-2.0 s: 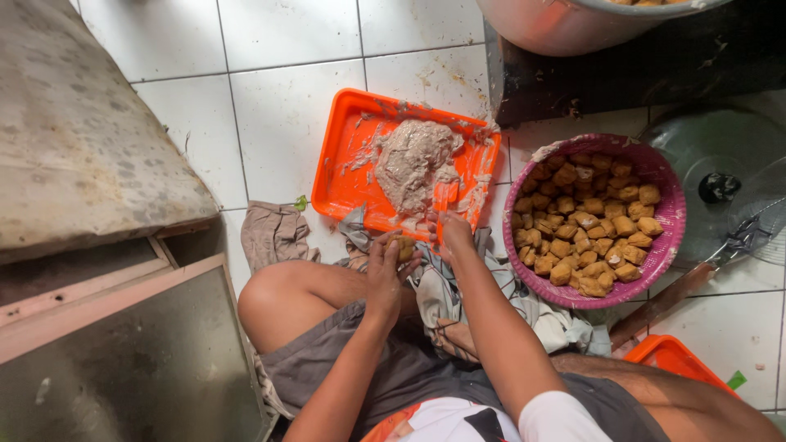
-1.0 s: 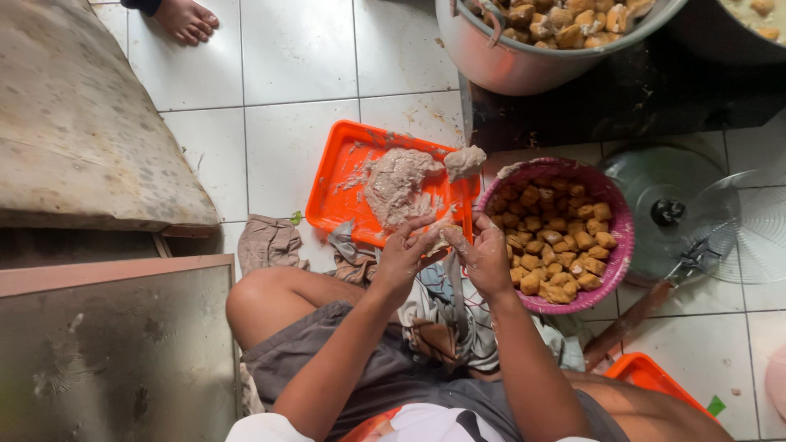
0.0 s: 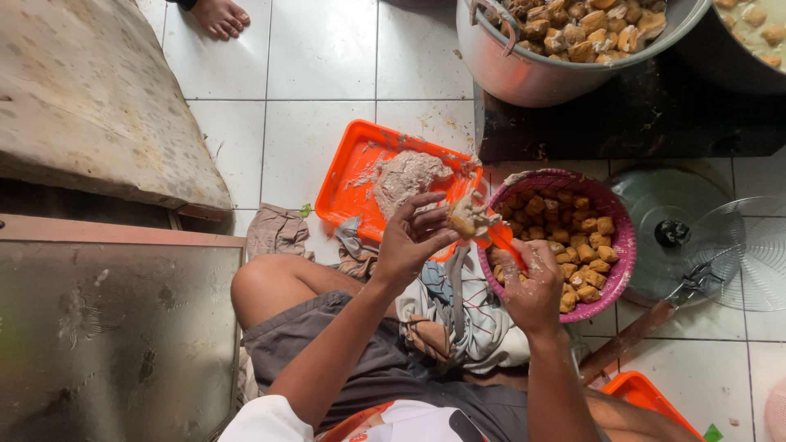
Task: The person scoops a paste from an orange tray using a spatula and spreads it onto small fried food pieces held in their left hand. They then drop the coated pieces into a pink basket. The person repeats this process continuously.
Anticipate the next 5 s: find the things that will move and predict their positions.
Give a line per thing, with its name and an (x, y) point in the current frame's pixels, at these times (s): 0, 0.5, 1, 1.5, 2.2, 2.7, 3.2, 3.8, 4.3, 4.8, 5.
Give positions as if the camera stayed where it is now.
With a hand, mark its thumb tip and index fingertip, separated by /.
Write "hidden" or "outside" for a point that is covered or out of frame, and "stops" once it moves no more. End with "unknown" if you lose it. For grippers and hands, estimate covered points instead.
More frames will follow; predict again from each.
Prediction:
orange plastic spatula: (499, 235) (518, 248) (497, 237) (482, 253) (481, 274) (523, 268) (608, 273) (554, 215) (539, 205) stops
fried tofu piece: (463, 221) (451, 198) (461, 202) (468, 191) (552, 157) hidden hidden hidden hidden hidden hidden
fried tofu piece: hidden hidden hidden hidden hidden hidden hidden (509, 231) (505, 234) (497, 245) (488, 229)
left hand: (452, 237)/(442, 196) (452, 214)/(444, 175) (462, 218)/(452, 174) (475, 204)/(457, 159) (559, 167)/(545, 146) (566, 120)/(572, 98) (496, 262)/(495, 256) (500, 237)/(507, 223) (492, 243)/(489, 231) (480, 240)/(491, 241) (471, 224)/(484, 230)
right hand: (501, 252)/(509, 242) (520, 263)/(529, 252) (504, 255)/(491, 251) (489, 260)/(467, 267) (487, 281)/(468, 289) (533, 283)/(504, 289) (614, 299)/(575, 297) (512, 248)/(521, 238) (508, 255)/(510, 231) (515, 238)/(506, 236) (504, 239)/(506, 235)

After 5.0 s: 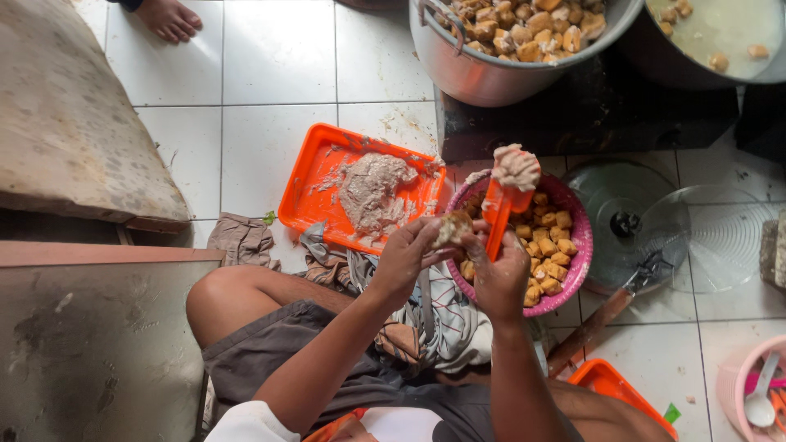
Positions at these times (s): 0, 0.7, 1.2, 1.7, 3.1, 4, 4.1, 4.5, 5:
orange plastic spatula: (505, 205) (501, 237) (500, 261) (573, 255) (519, 232) (395, 196) (385, 194) (371, 171) (462, 187)
fried tofu piece: (453, 230) (465, 225) (441, 208) (501, 218) hidden hidden hidden hidden hidden
fried tofu piece: hidden hidden hidden hidden hidden hidden (483, 288) (470, 267) (444, 226)
left hand: (437, 225)/(450, 230) (458, 246)/(453, 217) (442, 221)/(440, 193) (504, 229)/(504, 222) (481, 268)/(482, 249) (478, 307)/(483, 298) (481, 305)/(485, 296) (466, 287)/(469, 273) (443, 225)/(441, 217)
right hand: (469, 238)/(472, 234) (503, 259)/(504, 248) (502, 278)/(502, 269) (576, 282)/(547, 278) (523, 258)/(498, 254) (396, 206)/(395, 207) (387, 203)/(383, 204) (378, 187)/(374, 185) (438, 227)/(449, 217)

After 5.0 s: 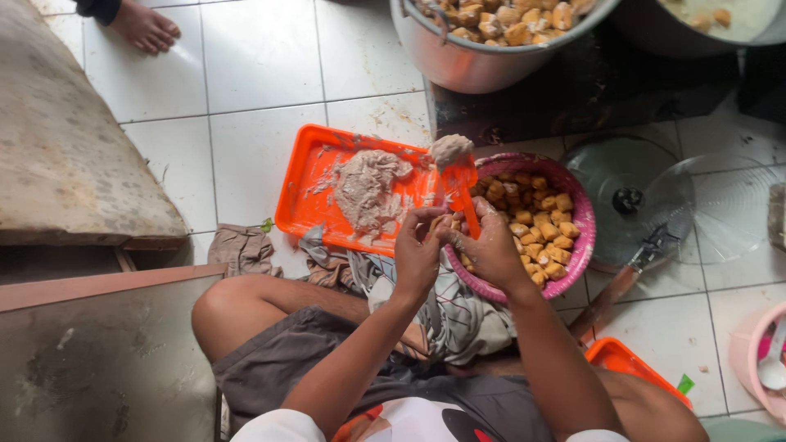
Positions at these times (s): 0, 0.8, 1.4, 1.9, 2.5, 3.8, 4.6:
orange plastic spatula: (461, 184) (490, 234) (514, 238) (502, 255) (563, 261) (502, 224) (386, 199)
fried tofu piece: (446, 225) (440, 218) (474, 223) (466, 217) (483, 233) hidden hidden
left hand: (444, 223)/(441, 215) (457, 209)/(455, 208) (480, 247)/(462, 190) (459, 227)/(471, 190) (491, 230)/(488, 220) (438, 257)/(446, 252) (359, 271)/(365, 265)
right hand: (439, 228)/(450, 216) (507, 257)/(483, 268) (522, 263)/(527, 252) (520, 279)/(528, 264) (566, 284)/(541, 281) (504, 249)/(486, 243) (387, 205)/(377, 209)

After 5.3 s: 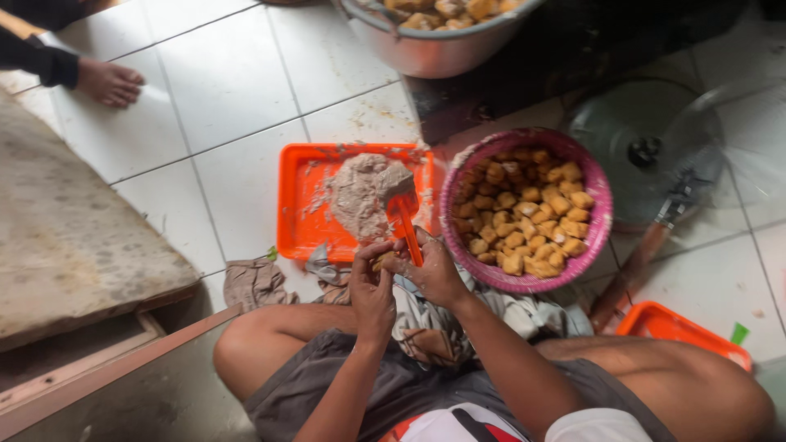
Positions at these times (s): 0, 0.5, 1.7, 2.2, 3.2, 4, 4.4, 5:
orange plastic spatula: (403, 215) (417, 231) (454, 255) (460, 259) (573, 242) (572, 234) (464, 205) (399, 178)
fried tofu piece: (388, 262) (400, 279) (412, 260) (377, 260) (522, 148) hidden hidden hidden
fried tofu piece: hidden hidden hidden hidden hidden hidden (402, 229) (347, 264)
left hand: (392, 258)/(388, 246) (390, 278)/(382, 263) (412, 292)/(394, 239) (389, 274)/(377, 251) (533, 146)/(527, 130) (487, 239)/(488, 226) (398, 230)/(404, 220) (345, 267)/(350, 253)
right hand: (390, 260)/(397, 250) (405, 281)/(407, 270) (462, 274)/(466, 258) (468, 278)/(473, 263) (577, 263)/(548, 268) (582, 254)/(545, 263) (471, 227)/(459, 218) (394, 184)/(386, 188)

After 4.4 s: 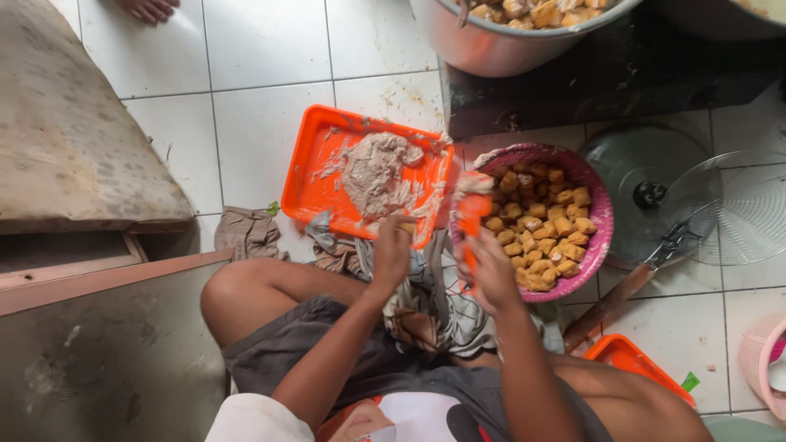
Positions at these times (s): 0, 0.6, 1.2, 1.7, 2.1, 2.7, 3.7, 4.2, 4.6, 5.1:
orange plastic spatula: (470, 219) (407, 181) (415, 192) (459, 214) (440, 253) (458, 276) (563, 282) (596, 285) (602, 292) (594, 290)
fried tofu piece: (405, 228) (344, 250) (371, 238) (416, 250) (373, 247) (395, 252) (516, 205) hidden hidden hidden
left hand: (402, 229)/(409, 221) (342, 252)/(349, 240) (374, 239)/(373, 228) (408, 239)/(412, 237) (391, 237)/(388, 226) (408, 278)/(372, 202) (531, 212)/(506, 187) (558, 221)/(560, 197) (496, 270)/(501, 252) (514, 249)/(519, 238)
right hand: (473, 241)/(463, 230) (401, 186)/(393, 188) (411, 214)/(403, 217) (447, 249)/(442, 247) (448, 275)/(430, 277) (476, 293)/(485, 279) (569, 304)/(538, 298) (599, 303)/(563, 298) (605, 313)/(565, 310) (576, 314)/(556, 308)

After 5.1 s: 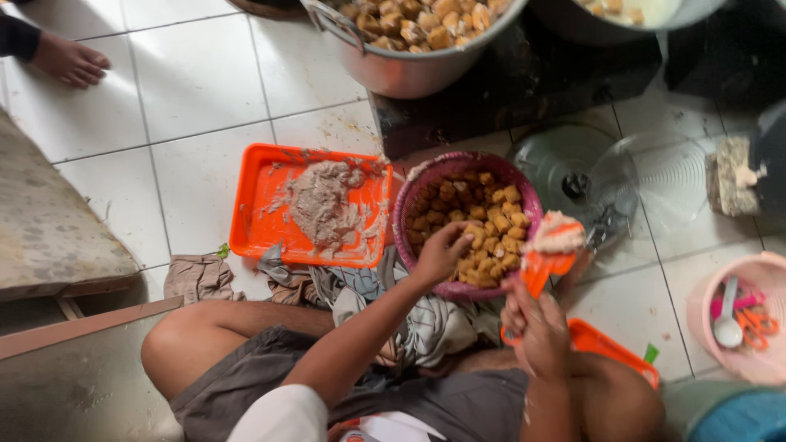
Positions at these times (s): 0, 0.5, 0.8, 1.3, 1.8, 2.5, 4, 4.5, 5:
orange plastic spatula: (542, 264) (523, 251) (506, 248) (429, 238) (382, 257) (399, 263) (553, 280) (432, 229) (377, 225)
fried tofu piece: (473, 233) (483, 270) (464, 277) (403, 278) (353, 266) (356, 259) hidden hidden hidden
fried tofu piece: hidden hidden hidden hidden hidden hidden hidden (367, 266) (331, 278)
left hand: (470, 237)/(475, 227) (471, 289)/(473, 267) (450, 287)/(452, 274) (382, 279)/(393, 282) (345, 272)/(355, 264) (356, 286)/(347, 254) (438, 272)/(443, 253) (361, 265)/(371, 259) (327, 278)/(335, 263)
right hand: (528, 289)/(510, 287) (488, 275)/(485, 267) (465, 288)/(468, 271) (410, 285)/(410, 277) (393, 282)/(386, 286) (414, 288)/(412, 287) (546, 300)/(518, 296) (427, 255)/(427, 241) (378, 236)/(371, 237)

